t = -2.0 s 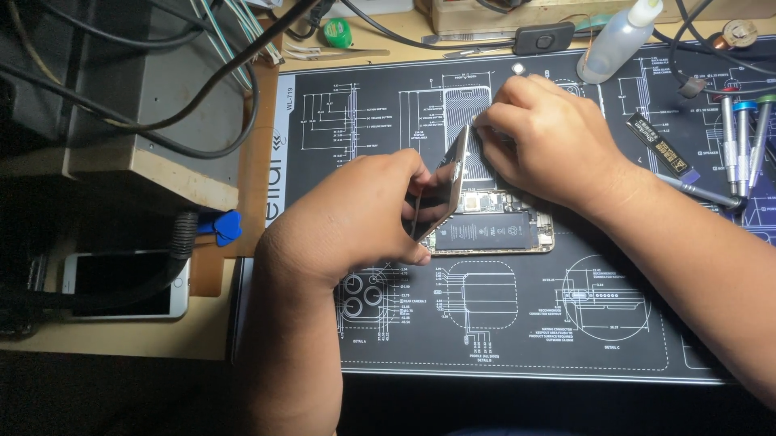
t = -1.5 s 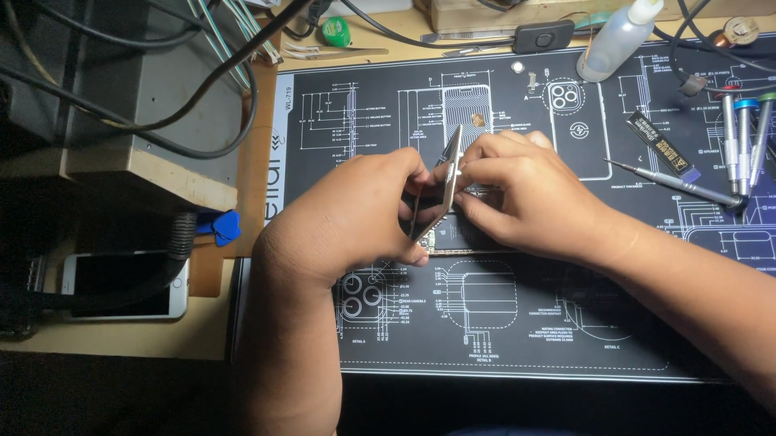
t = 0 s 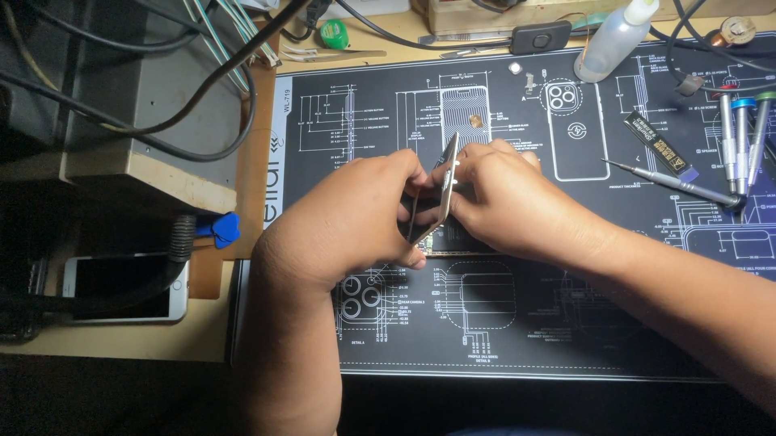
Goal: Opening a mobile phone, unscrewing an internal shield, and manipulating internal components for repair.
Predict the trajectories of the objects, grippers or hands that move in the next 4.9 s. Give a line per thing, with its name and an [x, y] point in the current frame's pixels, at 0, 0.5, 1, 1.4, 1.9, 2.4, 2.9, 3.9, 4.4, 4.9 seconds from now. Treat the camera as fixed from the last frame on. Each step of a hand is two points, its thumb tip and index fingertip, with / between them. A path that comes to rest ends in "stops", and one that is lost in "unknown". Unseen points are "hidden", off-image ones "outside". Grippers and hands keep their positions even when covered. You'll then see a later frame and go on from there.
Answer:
white phone display assembly: [436, 190] [433, 187] [431, 187] [435, 188] [434, 188] [439, 190] [440, 191] [428, 177] [385, 123] [382, 119]
left hand: [422, 267]/[425, 193] [421, 266]/[422, 192] [422, 266]/[421, 197] [420, 267]/[423, 194] [420, 271]/[421, 195] [423, 272]/[420, 193] [422, 271]/[421, 194] [425, 260]/[416, 189] [407, 156]/[433, 149] [393, 140]/[374, 132]
right hand: [449, 195]/[432, 191] [449, 182]/[457, 196] [441, 202]/[444, 207] [444, 195]/[427, 198] [453, 190]/[428, 191] [451, 200]/[425, 189] [441, 205]/[424, 190] [459, 172]/[459, 181] [548, 122]/[545, 121] [591, 142]/[596, 137]

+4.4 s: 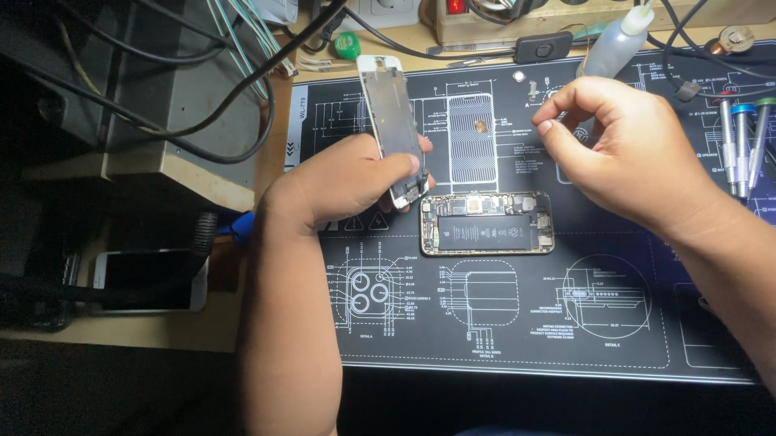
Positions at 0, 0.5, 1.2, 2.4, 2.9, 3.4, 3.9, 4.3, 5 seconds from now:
open phone body with battery: [486, 224] [486, 224] [486, 224] [493, 210] [506, 206] [518, 226] [531, 229] [533, 233] [534, 237]
left hand: [413, 159]/[438, 153] [401, 145]/[382, 138] [396, 151]/[357, 126] [443, 176]/[449, 180] [451, 188]/[460, 189] [482, 176]/[485, 164] [500, 170]/[507, 164] [505, 173]/[507, 165] [505, 177]/[502, 174]
right hand: [547, 128]/[544, 127] [589, 146]/[594, 142] [631, 198]/[654, 173] [491, 253]/[501, 187] [489, 235]/[522, 193] [519, 217]/[559, 209] [536, 183]/[532, 180] [528, 184]/[529, 181] [535, 187]/[536, 185]

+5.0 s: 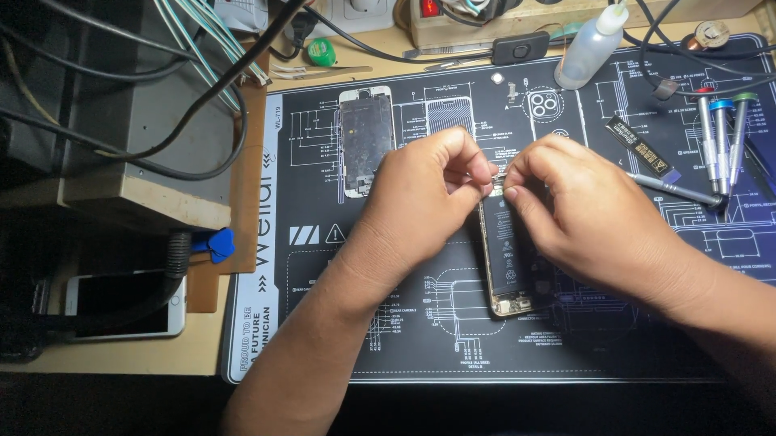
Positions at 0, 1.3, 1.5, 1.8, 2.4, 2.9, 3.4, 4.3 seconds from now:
open phone body with battery: [518, 245] [516, 252] [516, 254] [515, 257] [514, 257] [512, 255] [511, 255] [514, 261]
left hand: [486, 184]/[482, 182] [490, 199]/[485, 195] [486, 197]/[482, 196] [488, 194]/[487, 191] [485, 213]/[496, 182] [486, 203]/[494, 183] [482, 201]/[485, 193] [475, 206]/[470, 205]
right hand: [517, 193]/[518, 190] [512, 185]/[510, 184] [512, 190]/[510, 183] [511, 195]/[509, 185] [512, 195]/[508, 180] [509, 195]/[509, 182] [512, 196]/[511, 181] [515, 218]/[500, 209]

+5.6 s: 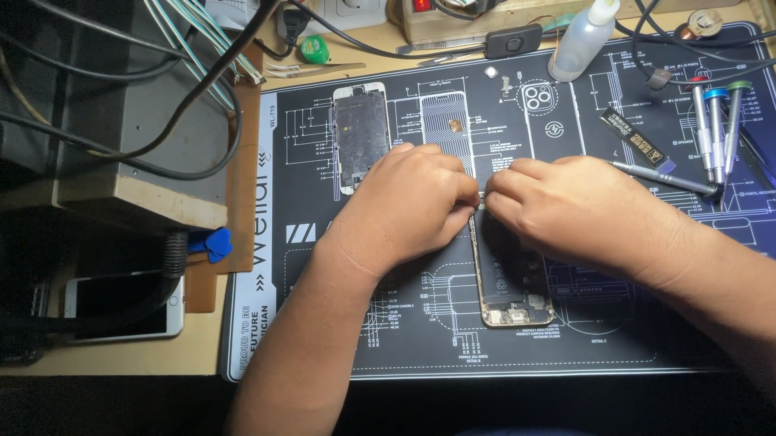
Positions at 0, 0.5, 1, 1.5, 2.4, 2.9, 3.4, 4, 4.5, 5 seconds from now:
left hand: [467, 205]/[453, 215] [465, 208]/[457, 214] [466, 210]/[463, 212] [465, 207]/[466, 212] [471, 208]/[473, 203] [493, 210]/[498, 207] [497, 202]/[484, 199] [480, 194]/[476, 200] [474, 195]/[478, 196] [473, 198]/[476, 199]
right hand: [511, 203]/[522, 211] [507, 206]/[510, 205] [497, 199]/[511, 197] [500, 204]/[505, 198] [487, 199]/[496, 195] [517, 189]/[508, 186] [512, 200]/[502, 190] [512, 199]/[500, 196] [596, 134]/[580, 126] [633, 146]/[658, 139]

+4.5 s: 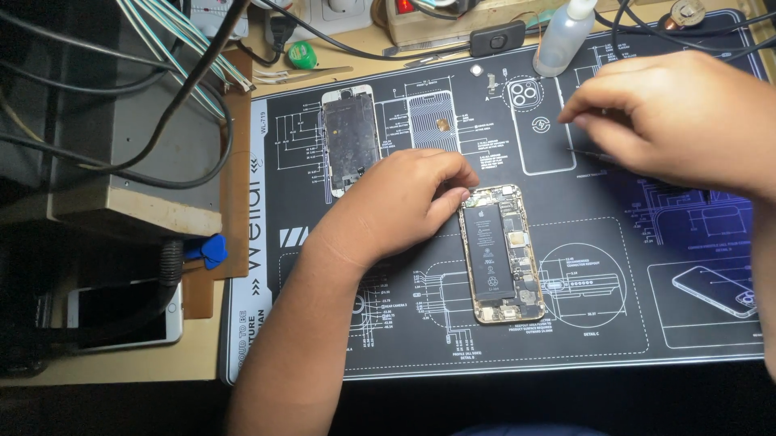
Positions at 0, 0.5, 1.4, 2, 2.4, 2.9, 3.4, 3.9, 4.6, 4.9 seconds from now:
open phone body with battery: [502, 254] [503, 254] [500, 262] [501, 281] stops
thin black pry card with gold print: [613, 124] [612, 122] [501, 226] [471, 246] [464, 245] [458, 257] [462, 256] [466, 247] [460, 251] [461, 250]
left hand: [462, 193]/[467, 193] [461, 196]/[464, 196] [458, 200]/[465, 203] [429, 220]/[445, 233] [431, 221]/[446, 234] [432, 220]/[450, 231] [433, 221]/[448, 234] [439, 221]/[451, 230] [440, 224]/[455, 230] [437, 230]/[448, 241]
right hand: [582, 128]/[567, 121] [623, 138]/[648, 130] [500, 250]/[490, 230] [524, 269]/[490, 259] [519, 267]/[486, 253] [506, 287]/[475, 270] [506, 281]/[478, 267] [519, 269]/[485, 250] [512, 290]/[474, 265] [512, 291]/[472, 265]

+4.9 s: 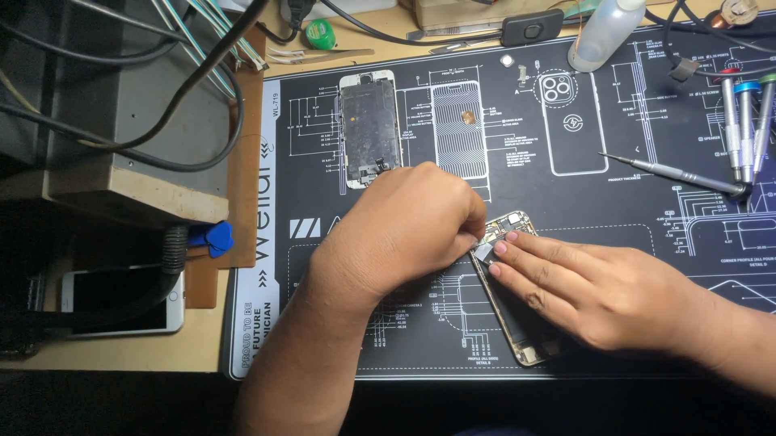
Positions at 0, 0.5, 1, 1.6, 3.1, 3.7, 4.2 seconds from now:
right hand: [538, 299]/[495, 270] [538, 294]/[493, 267] [538, 295]/[495, 268] [534, 274]/[507, 245] [539, 290]/[494, 264] [546, 287]/[496, 266] [542, 282]/[500, 256]

